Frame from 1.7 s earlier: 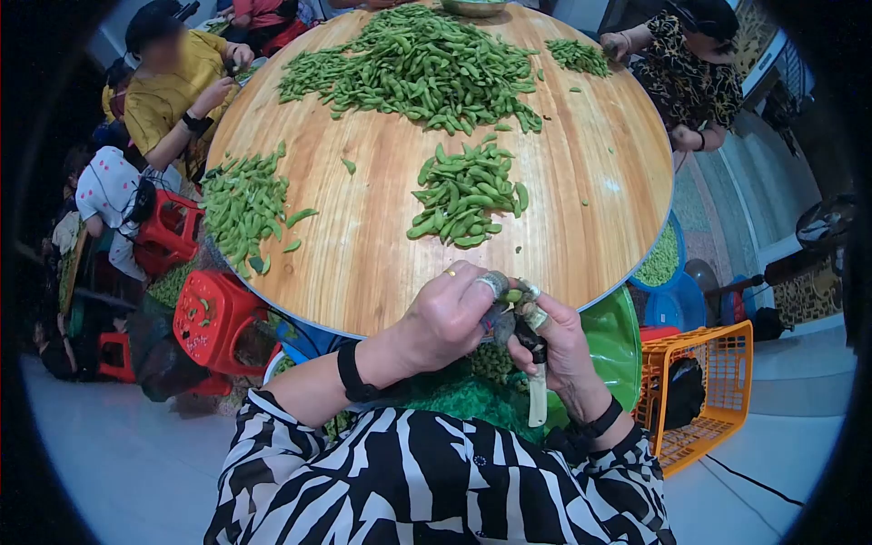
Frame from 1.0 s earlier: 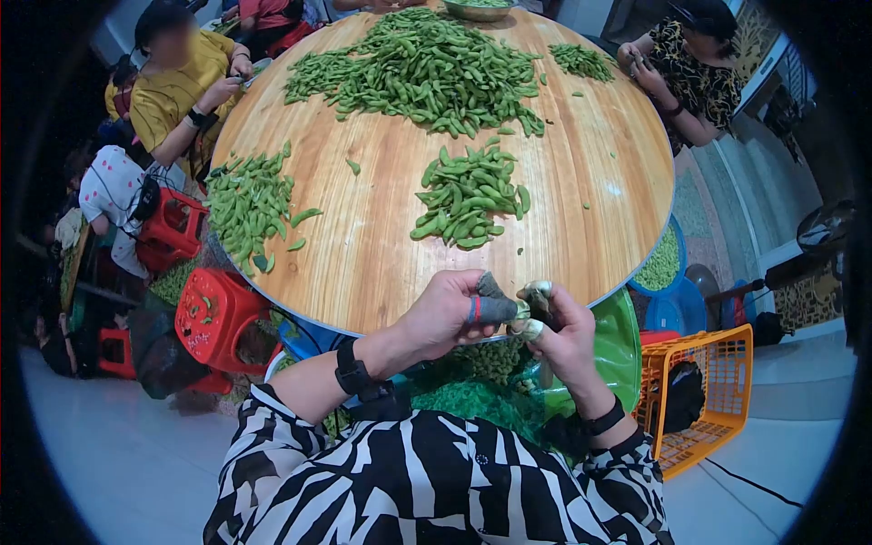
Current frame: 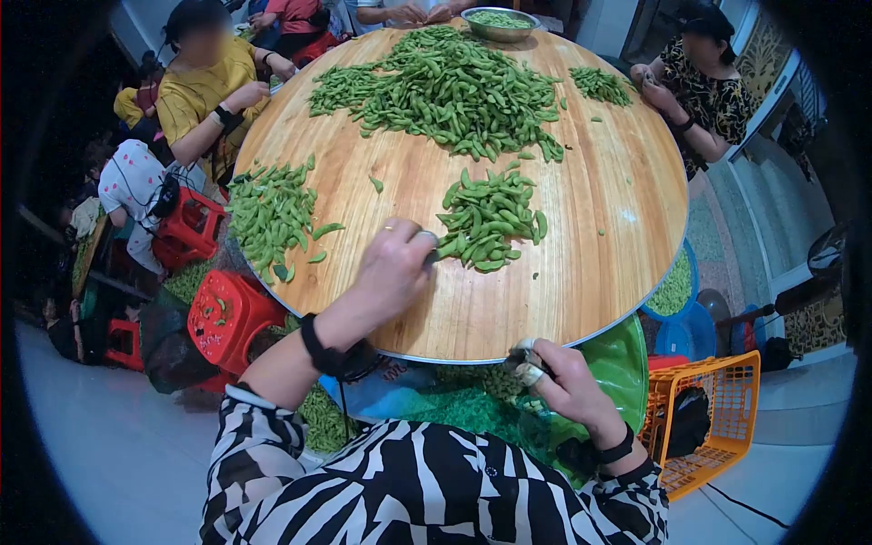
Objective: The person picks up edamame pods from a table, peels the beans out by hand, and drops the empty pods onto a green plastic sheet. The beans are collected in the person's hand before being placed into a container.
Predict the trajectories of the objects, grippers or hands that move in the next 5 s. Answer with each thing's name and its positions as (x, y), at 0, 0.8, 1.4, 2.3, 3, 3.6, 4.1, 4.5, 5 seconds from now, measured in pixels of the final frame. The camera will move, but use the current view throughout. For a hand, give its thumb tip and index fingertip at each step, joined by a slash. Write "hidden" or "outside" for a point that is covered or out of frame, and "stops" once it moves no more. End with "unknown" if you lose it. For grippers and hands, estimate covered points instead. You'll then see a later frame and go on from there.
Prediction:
green edamame pod: (467, 305) (377, 258) stops
long green edamame pod: hidden (521, 302) (531, 317) (533, 307) (535, 340) (528, 364) (474, 333) (431, 308) (382, 277)
left hand: (426, 258)/(429, 248) (508, 315)/(511, 290) (515, 327)/(513, 292) (515, 327)/(519, 313) (515, 355)/(520, 345) (513, 379)/(519, 361) (439, 300)/(449, 286) (445, 262)/(457, 250) (495, 302)/(498, 286)
right hand: (528, 375)/(524, 361) (541, 321)/(516, 300) (543, 331)/(518, 312) (547, 323)/(521, 307) (541, 344)/(550, 315) (540, 382)/(546, 367) (540, 379)/(542, 361) (546, 362)/(532, 345) (539, 333)/(519, 305)

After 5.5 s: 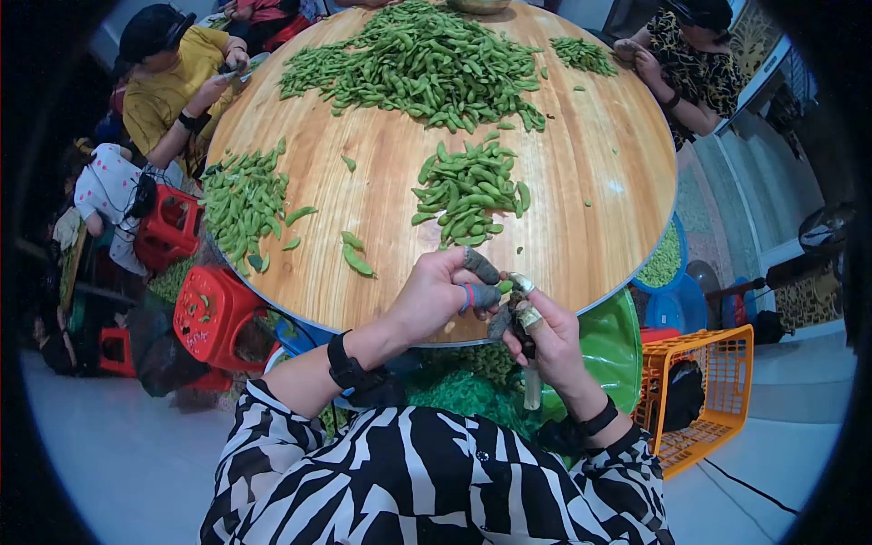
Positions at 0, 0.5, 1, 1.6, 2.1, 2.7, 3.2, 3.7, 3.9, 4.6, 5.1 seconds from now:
small knife with pale handle: (531, 368) (530, 368) hidden hidden hidden hidden (547, 383) (532, 377) (532, 374) hidden hidden
green edamame pod: (504, 286) (505, 288) (513, 308) (427, 278) (340, 205) stops
green edamame pod: hidden hidden hidden hidden hidden hidden (462, 266) (504, 290) (506, 294) (511, 307) (522, 325)
left hand: (492, 296)/(496, 281) (493, 298)/(498, 289) (499, 297)/(505, 298) (413, 280)/(415, 269) (423, 226)/(422, 217) (406, 228)/(407, 216) (455, 275)/(453, 261) (496, 303)/(492, 287) (497, 302)/(492, 288) (500, 301)/(497, 291) (508, 323)/(512, 308)
right hand: (525, 305)/(506, 275) (522, 307)/(502, 281) (521, 327)/(513, 291) (524, 355)/(519, 331) (535, 339)/(512, 314) (522, 325)/(515, 300) (519, 333)/(504, 325) (525, 316)/(502, 288) (524, 315)/(503, 285) (527, 332)/(511, 297) (529, 338)/(525, 316)

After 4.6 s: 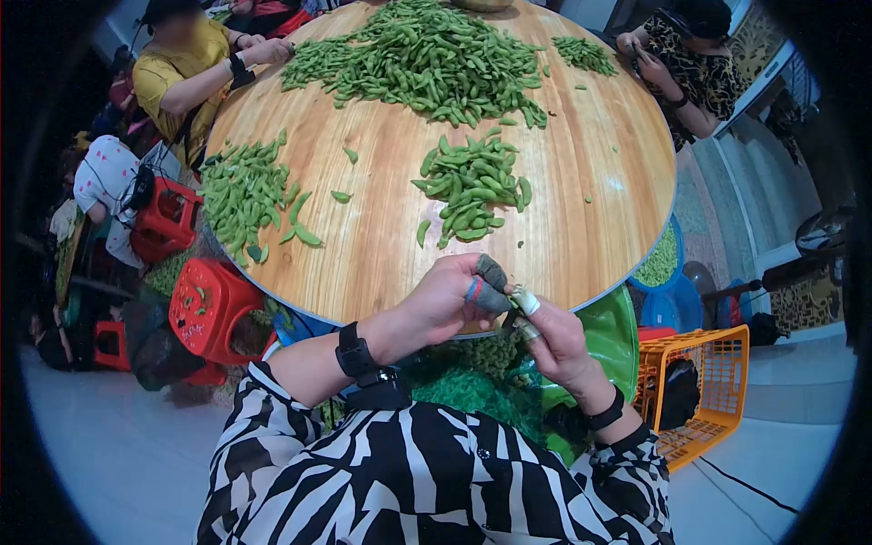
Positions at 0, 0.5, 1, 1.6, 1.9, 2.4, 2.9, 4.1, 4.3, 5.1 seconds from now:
small knife with pale handle: hidden hidden hidden (555, 371) (550, 368) (537, 369) (540, 368) (540, 374) (547, 367) (553, 373)
green edamame pod: (512, 300) (523, 318) (516, 349) (374, 179) stops
green edamame pod: (422, 232) (422, 232) (422, 232) (423, 232) (454, 250) (522, 290) (525, 292) (533, 288) (535, 295) (533, 318)
left hand: (502, 293)/(499, 284) (509, 316)/(514, 301) (501, 348)/(511, 332) (409, 241)/(422, 231) (419, 242)/(420, 226) (515, 290)/(505, 258) (510, 297)/(505, 255) (520, 287)/(525, 284) (518, 293)/(522, 293) (516, 316)/(511, 330)
right hand: (528, 325)/(514, 289) (530, 332)/(526, 309) (544, 356)/(536, 341) (552, 317)/(526, 308) (545, 313)/(521, 298) (536, 306)/(515, 274) (535, 314)/(512, 281) (539, 307)/(519, 278) (541, 309)/(525, 281) (523, 337)/(527, 324)

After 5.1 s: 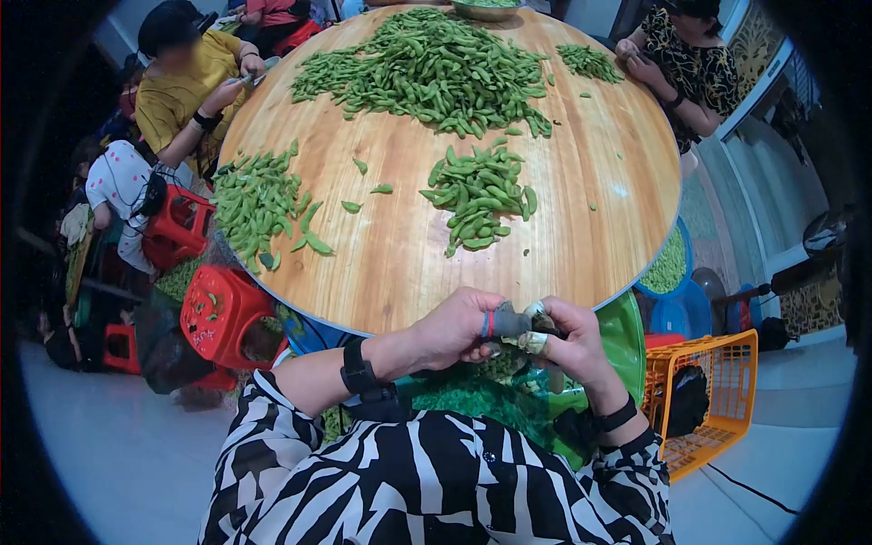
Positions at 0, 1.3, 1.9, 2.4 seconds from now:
green edamame pod: (534, 323) (355, 204) stops
green edamame pod: hidden (521, 267) (531, 288) (526, 300)
left hand: (520, 322)/(515, 335) (511, 270)/(511, 271) (522, 290)/(530, 281) (514, 314)/(520, 292)
right hand: (526, 342)/(530, 330) (554, 303)/(532, 273) (546, 310)/(527, 279) (548, 313)/(519, 291)

